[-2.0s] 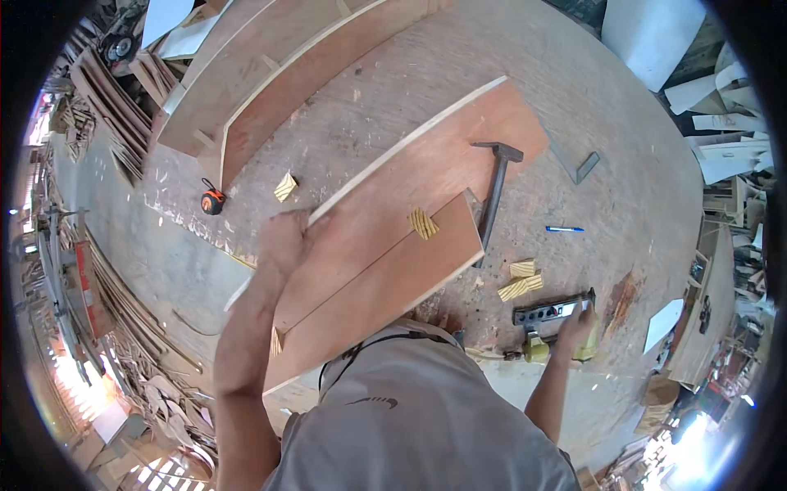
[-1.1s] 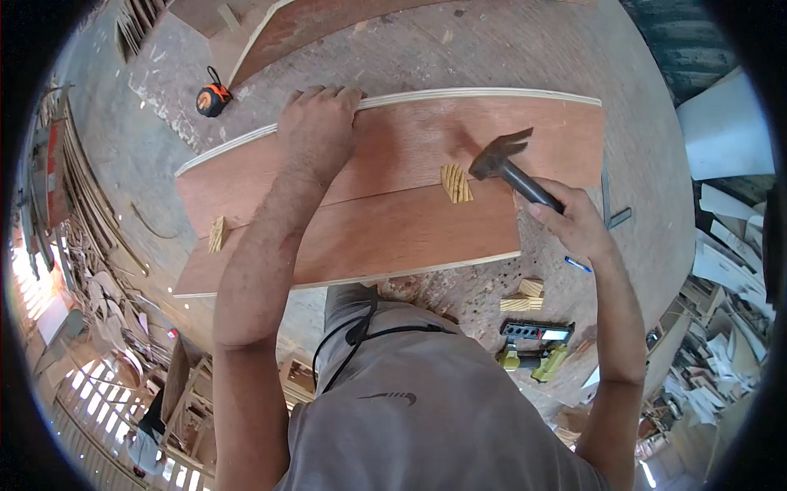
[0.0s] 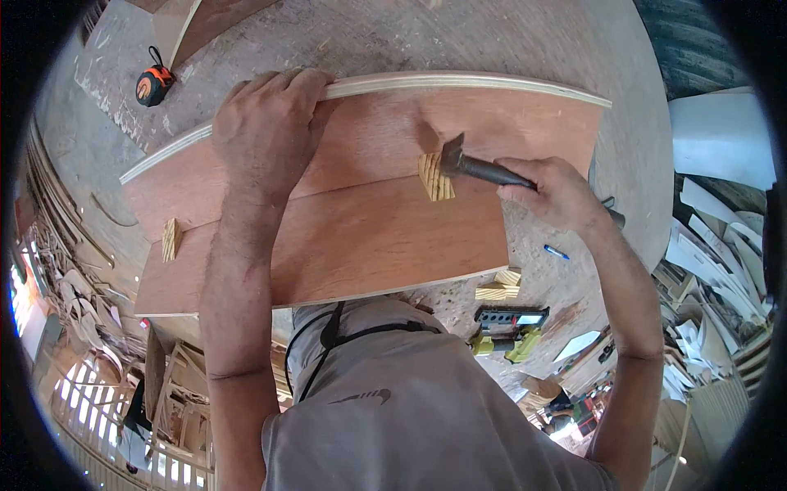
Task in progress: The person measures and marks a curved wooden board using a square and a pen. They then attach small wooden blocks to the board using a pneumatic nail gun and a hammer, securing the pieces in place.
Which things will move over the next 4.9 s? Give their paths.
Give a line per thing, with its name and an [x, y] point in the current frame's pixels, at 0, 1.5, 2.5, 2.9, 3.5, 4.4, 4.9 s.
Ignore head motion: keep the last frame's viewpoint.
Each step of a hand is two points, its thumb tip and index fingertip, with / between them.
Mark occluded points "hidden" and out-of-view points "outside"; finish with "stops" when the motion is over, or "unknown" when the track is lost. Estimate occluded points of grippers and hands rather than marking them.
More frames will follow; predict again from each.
L-shaped plywood assembly with small blocks: [363, 184] [378, 219] [378, 219] [378, 219] [378, 219] [378, 219] [400, 208]
dark metal claw hammer: [494, 174] [539, 200] stops
green and black pneumatic nail gun: [509, 334] [503, 328] [524, 172] [514, 168] [502, 170] [594, 277] [507, 324]
left hand: [328, 97]/[320, 86] [382, 157]/[380, 133] [454, 175]/[452, 167] [444, 174]/[445, 163] [430, 176]/[441, 162] [409, 310]/[408, 266] [374, 295]/[404, 253]
right hand: [508, 194]/[498, 163] [510, 331]/[505, 323] [540, 218]/[529, 187] [534, 209]/[515, 173] [521, 211]/[516, 175] [584, 291]/[592, 266] [518, 331]/[518, 323]

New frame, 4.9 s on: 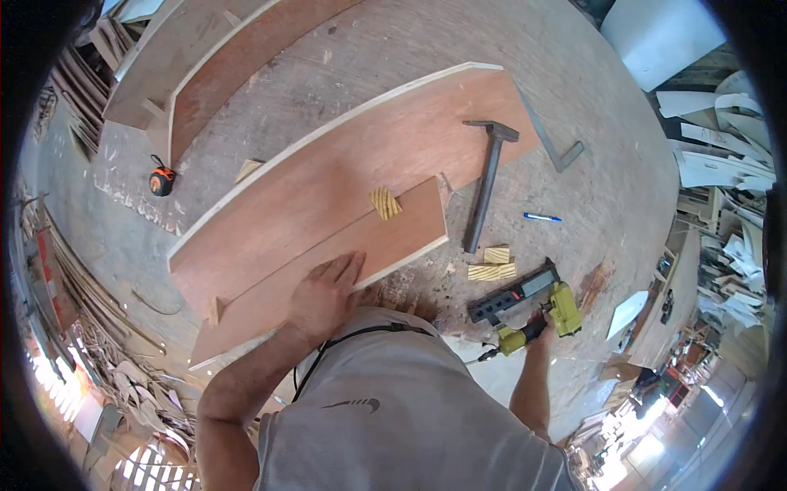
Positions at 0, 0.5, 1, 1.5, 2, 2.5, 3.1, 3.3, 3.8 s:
L-shaped plywood assembly with small blocks: [344, 218] [344, 229] [331, 228] [329, 231] [332, 229] [332, 232] [337, 231] [342, 231] [402, 247]
dark metal claw hammer: [488, 174] [495, 181] [403, 192] [386, 182] [401, 188] [386, 180] [420, 190] [454, 190] [489, 341]
left hand: [350, 297]/[360, 253] [308, 179]/[289, 145] [313, 192]/[306, 179] [312, 191]/[305, 176] [310, 193]/[305, 182] [311, 195]/[305, 183] [316, 193]/[309, 180] [351, 231]/[338, 196] [338, 255]/[342, 238]
right hand: [544, 312]/[544, 306] [489, 174]/[500, 163] [423, 209]/[409, 189] [409, 198]/[398, 180] [417, 207]/[407, 191] [410, 198]/[404, 177] [418, 206]/[421, 188] [464, 207]/[467, 198] [487, 318]/[479, 325]

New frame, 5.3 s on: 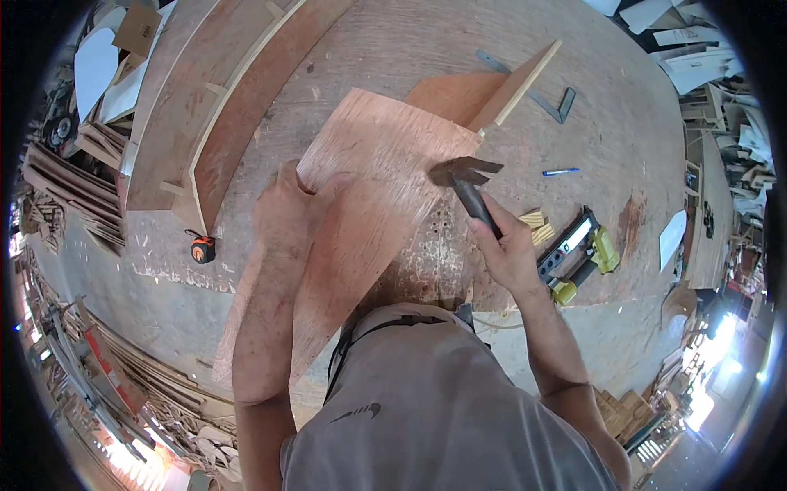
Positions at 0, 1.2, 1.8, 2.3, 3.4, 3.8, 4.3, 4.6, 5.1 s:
dark metal claw hammer: [475, 206] [509, 244] [464, 214] [472, 222] [435, 246] [426, 245] [443, 252] [405, 247] [456, 259]
left hand: [350, 183]/[301, 179] [343, 180]/[300, 177] [340, 181]/[295, 179] [333, 177]/[286, 179] [438, 129]/[425, 106] [442, 128]/[422, 107] [440, 130]/[426, 107] [437, 129]/[418, 107] [436, 126]/[418, 105]
right hand: [472, 226]/[476, 201] [468, 247]/[477, 213] [461, 229]/[467, 202] [469, 235]/[472, 218] [454, 239]/[427, 237] [436, 241]/[415, 244] [453, 250]/[436, 248] [406, 243]/[395, 246] [463, 264]/[444, 249]

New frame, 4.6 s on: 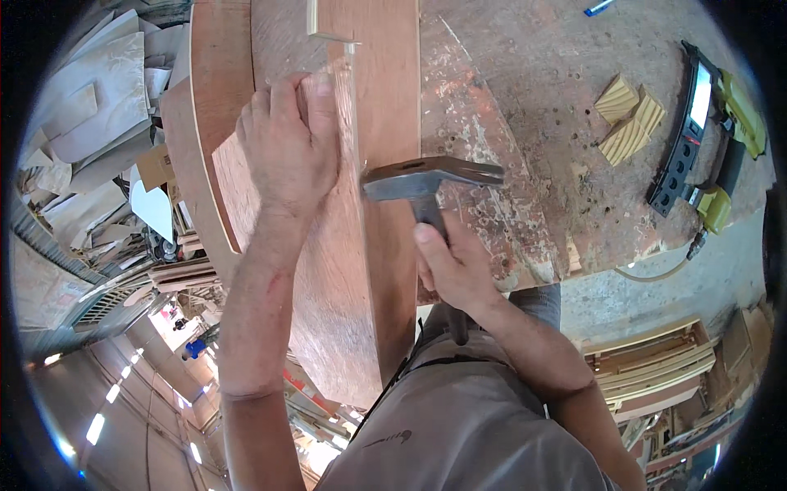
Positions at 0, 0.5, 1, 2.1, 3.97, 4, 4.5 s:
L-shaped plywood assembly with small blocks: [350, 203] [352, 201] [348, 200] [338, 218] [391, 182] [399, 184] [394, 203]
dark metal claw hammer: [433, 227] [495, 226] [475, 218] [551, 95] [563, 94] [563, 94] [582, 93]
left hand: [323, 85]/[300, 78] [322, 82]/[299, 76] [319, 83]/[299, 77] [253, 294]/[252, 283] [452, 281]/[419, 253] [457, 277]/[424, 251] [454, 278]/[425, 257]
right hand: [416, 231]/[418, 233] [494, 240]/[469, 219] [478, 209]/[451, 213] [531, 113]/[544, 87] [556, 96]/[568, 78] [566, 88]/[580, 75] [568, 85]/[580, 79]

